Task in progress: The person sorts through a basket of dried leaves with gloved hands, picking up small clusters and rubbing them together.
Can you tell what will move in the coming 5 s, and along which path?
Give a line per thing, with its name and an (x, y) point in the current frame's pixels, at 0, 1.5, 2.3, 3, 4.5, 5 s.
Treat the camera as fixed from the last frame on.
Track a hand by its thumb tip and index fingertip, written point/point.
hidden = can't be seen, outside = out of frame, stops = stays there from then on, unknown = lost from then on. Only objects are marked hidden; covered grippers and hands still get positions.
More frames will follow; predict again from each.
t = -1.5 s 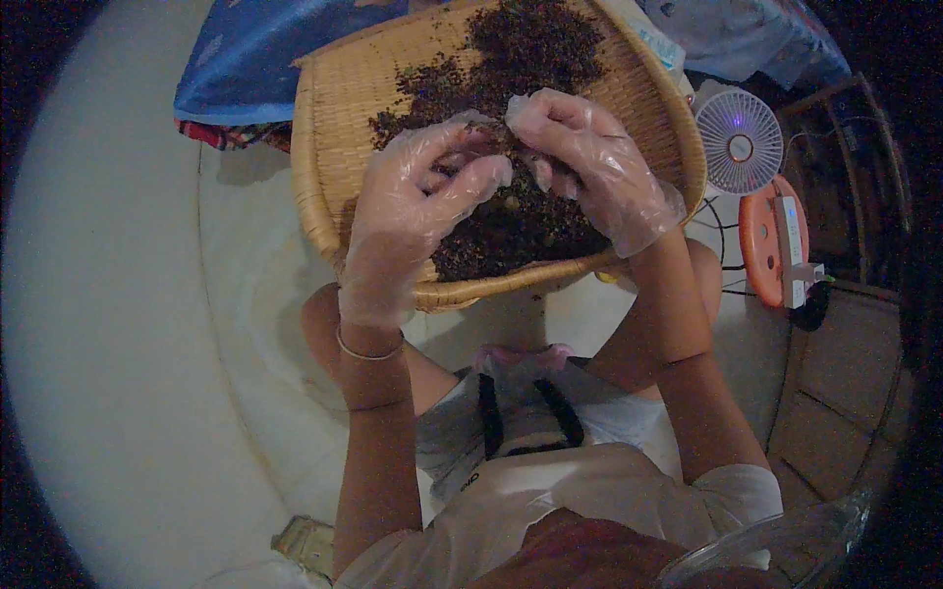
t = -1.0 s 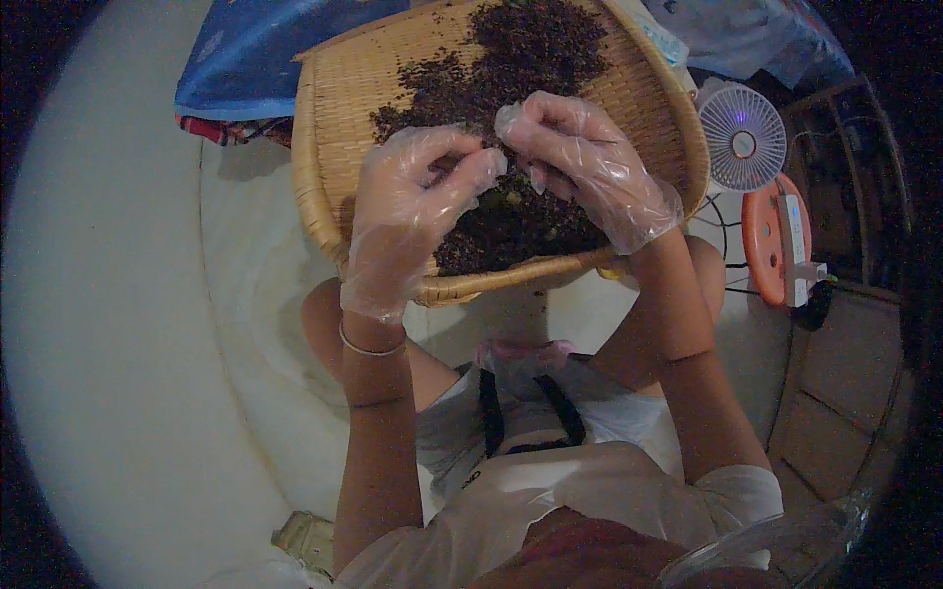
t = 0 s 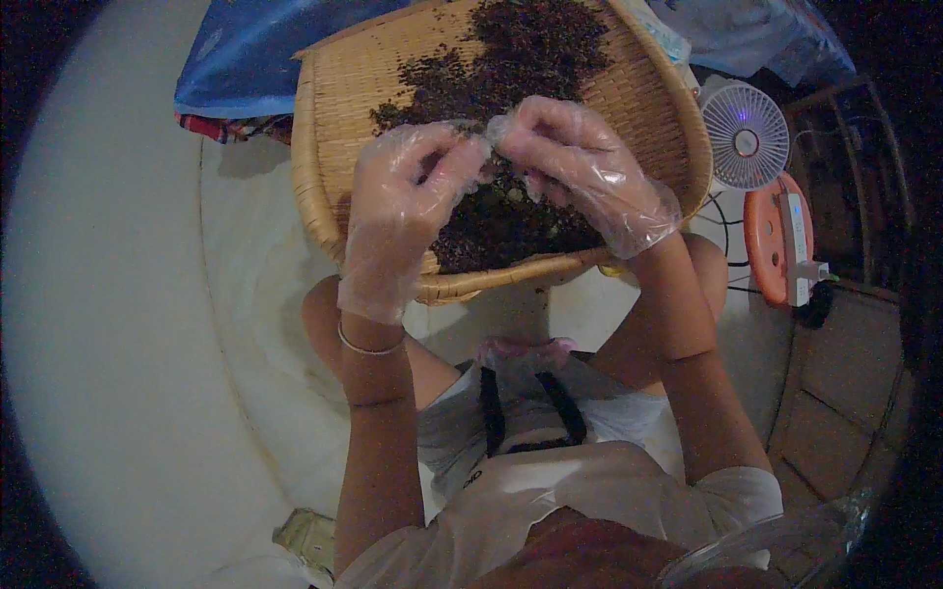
small cluster of dried leaves: (479, 131) (497, 148) (488, 149) (487, 150) hidden hidden
left hand: (477, 155)/(468, 158) (425, 114)/(457, 119) (478, 165)/(471, 157) (476, 167)/(474, 162) (458, 127)/(466, 128) (507, 158)/(486, 116)
right hand: (505, 138)/(502, 158) (508, 131)/(508, 150) (508, 137)/(505, 152) (506, 134)/(510, 154) outside (605, 53)/(512, 82)

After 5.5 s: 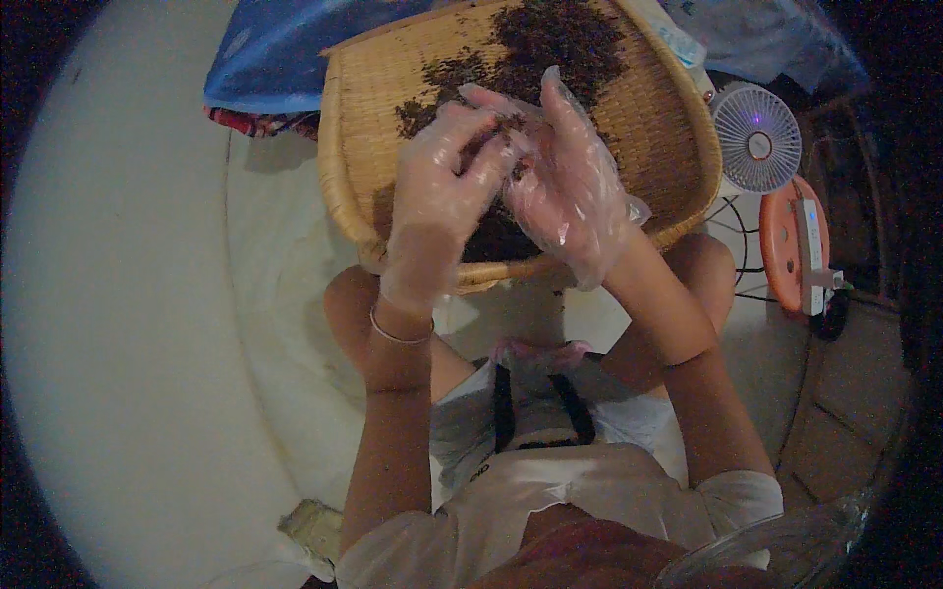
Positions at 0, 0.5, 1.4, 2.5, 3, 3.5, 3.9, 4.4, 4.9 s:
small sprig of dried leaves: (511, 127) (498, 146) (478, 176) (485, 211) (480, 202) (484, 195) (485, 209) (482, 202) (476, 196)
left hand: (512, 143)/(500, 124) (486, 153)/(481, 119) (431, 146)/(489, 113) (459, 158)/(491, 120) stops
right hand: (561, 77)/(480, 98) (510, 127)/(498, 110) (496, 172)/(490, 156) (492, 224)/(482, 209) (502, 207)/(499, 195) (509, 200)/(498, 184) (496, 213)/(487, 197) (507, 206)/(496, 194) (513, 184)/(513, 171)

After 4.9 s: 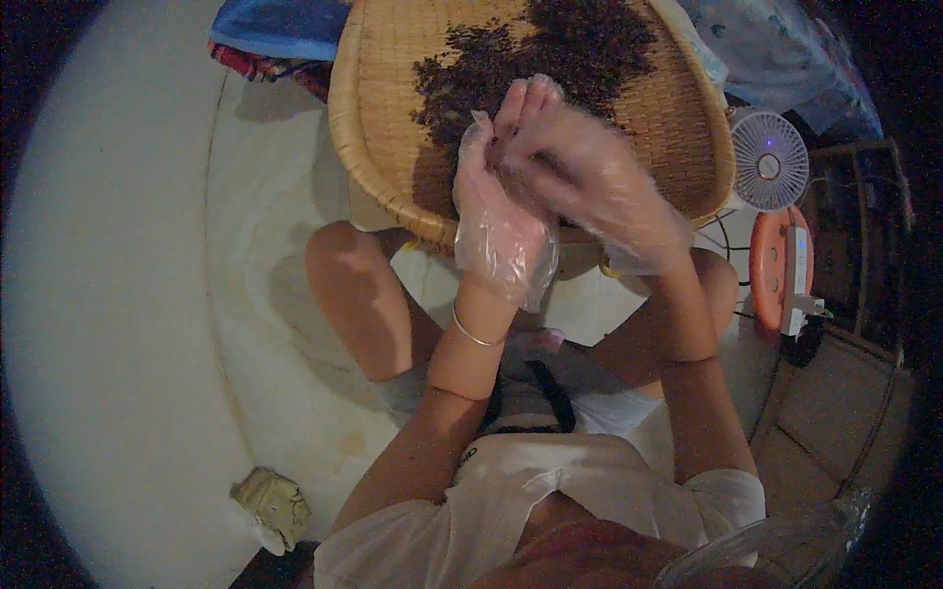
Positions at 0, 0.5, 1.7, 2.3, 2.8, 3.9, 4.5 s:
small sprig of dried leaves: (498, 159) (569, 98) (544, 84) (541, 102) (545, 99) hidden hidden
left hand: (480, 118)/(522, 90) (478, 115)/(522, 82) (539, 100)/(537, 82) (540, 116)/(531, 104) (543, 106)/(550, 109) (466, 71)/(452, 70) (388, 30)/(400, 55)
right hand: (540, 152)/(543, 138) (586, 106)/(576, 100) (573, 96)/(552, 104) (563, 119)/(554, 86) (603, 97)/(590, 94) (618, 91)/(605, 53) (479, 190)/(456, 168)

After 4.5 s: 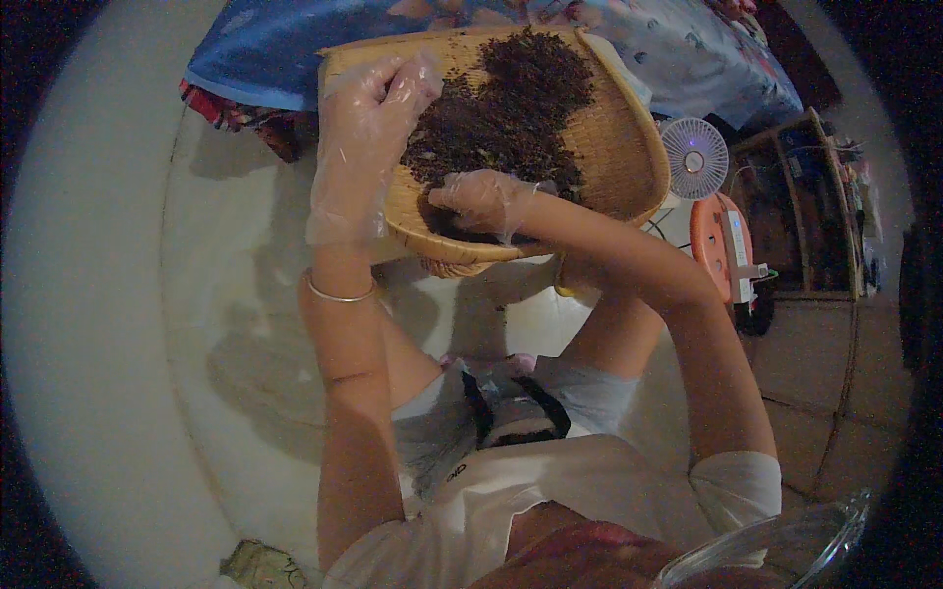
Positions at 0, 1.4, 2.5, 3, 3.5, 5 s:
handful of dried leaves: (449, 211) hidden hidden hidden hidden (515, 157)
left hand: (430, 65)/(428, 89) (502, 150)/(522, 130) (480, 146)/(515, 118) (493, 139)/(519, 118) (502, 146)/(518, 129) (466, 146)/(486, 128)
right hand: (459, 217)/(436, 199) (526, 186)/(502, 151) (492, 212)/(467, 177) (512, 201)/(496, 164) (506, 173)/(488, 148) (521, 137)/(509, 112)

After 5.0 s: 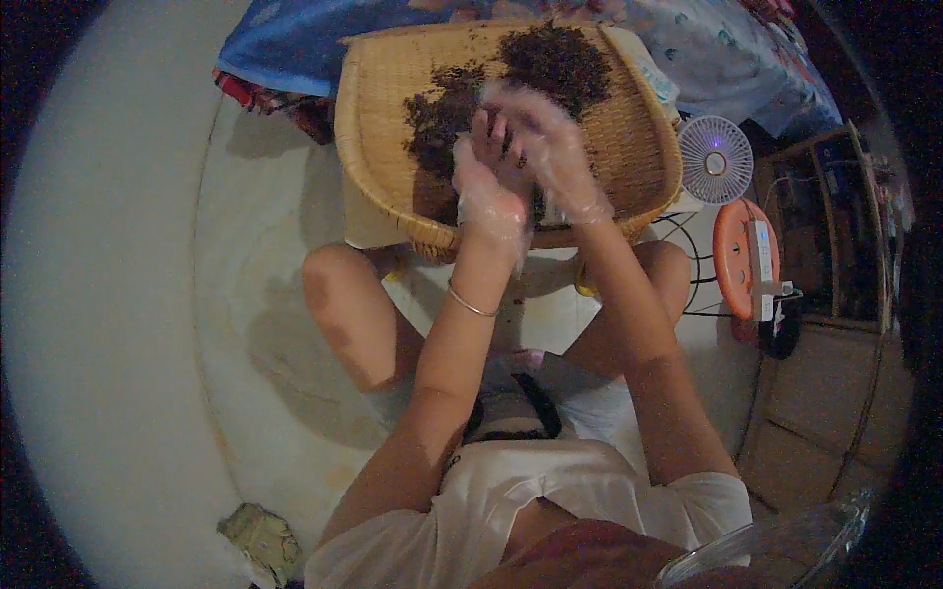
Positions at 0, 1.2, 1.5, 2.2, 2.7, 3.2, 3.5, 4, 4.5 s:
handful of dried leaves: (508, 146) (488, 140) (496, 143) (514, 151) (538, 132) (565, 113) (546, 117) (520, 120) (522, 129)
left hand: (462, 135)/(485, 117) (474, 134)/(504, 117) (472, 134)/(498, 120) (466, 135)/(499, 116) (478, 131)/(510, 108) (487, 106)/(490, 95) (517, 122)/(510, 82) (492, 120)/(503, 93) (490, 111)/(485, 101)
right hand: (509, 126)/(498, 101) (494, 170)/(472, 148) (500, 159)/(486, 130) (533, 125)/(517, 96) (506, 150)/(490, 128) (606, 83)/(567, 80) (602, 88)/(537, 87) (551, 67)/(501, 81) (548, 73)/(490, 92)

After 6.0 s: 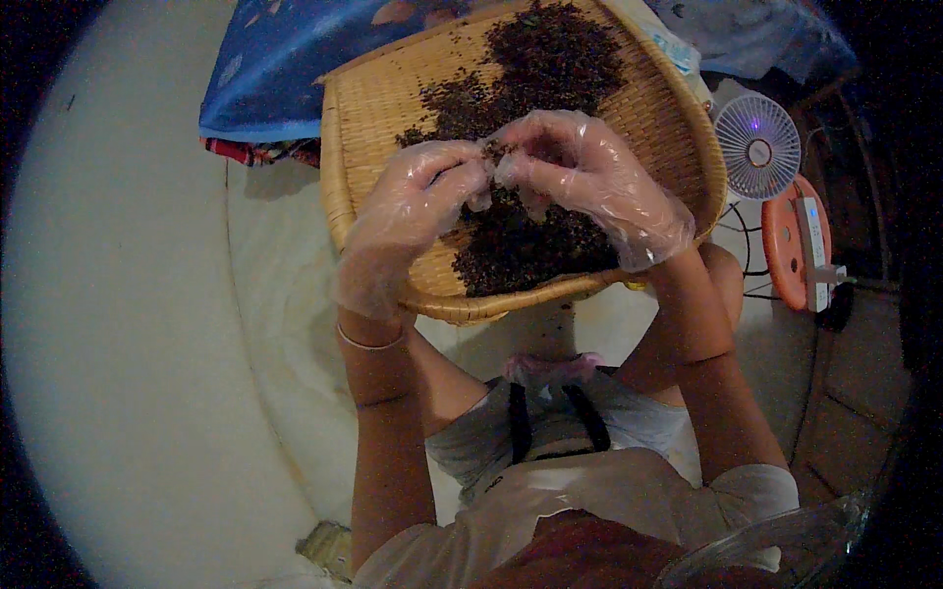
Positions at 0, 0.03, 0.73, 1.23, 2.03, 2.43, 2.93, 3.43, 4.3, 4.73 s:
handful of dried leaves: (497, 152) (495, 152) (463, 148) (470, 147) (481, 148) (486, 147) stops
left hand: (479, 165)/(482, 187) (479, 165)/(481, 187) (430, 148)/(443, 151) (448, 133)/(465, 154) (462, 143)/(469, 160) (472, 158)/(469, 163) (478, 181)/(475, 162) (489, 165)/(478, 159) (475, 160)/(477, 163) (477, 164)/(474, 158)
right hand: (514, 172)/(496, 157) (516, 171)/(497, 156) (522, 179)/(505, 145) (529, 182)/(508, 143) (529, 167)/(517, 140) (508, 164)/(493, 125) (515, 163)/(490, 128) (523, 154)/(511, 130) (510, 161)/(500, 141) (512, 164)/(503, 136)

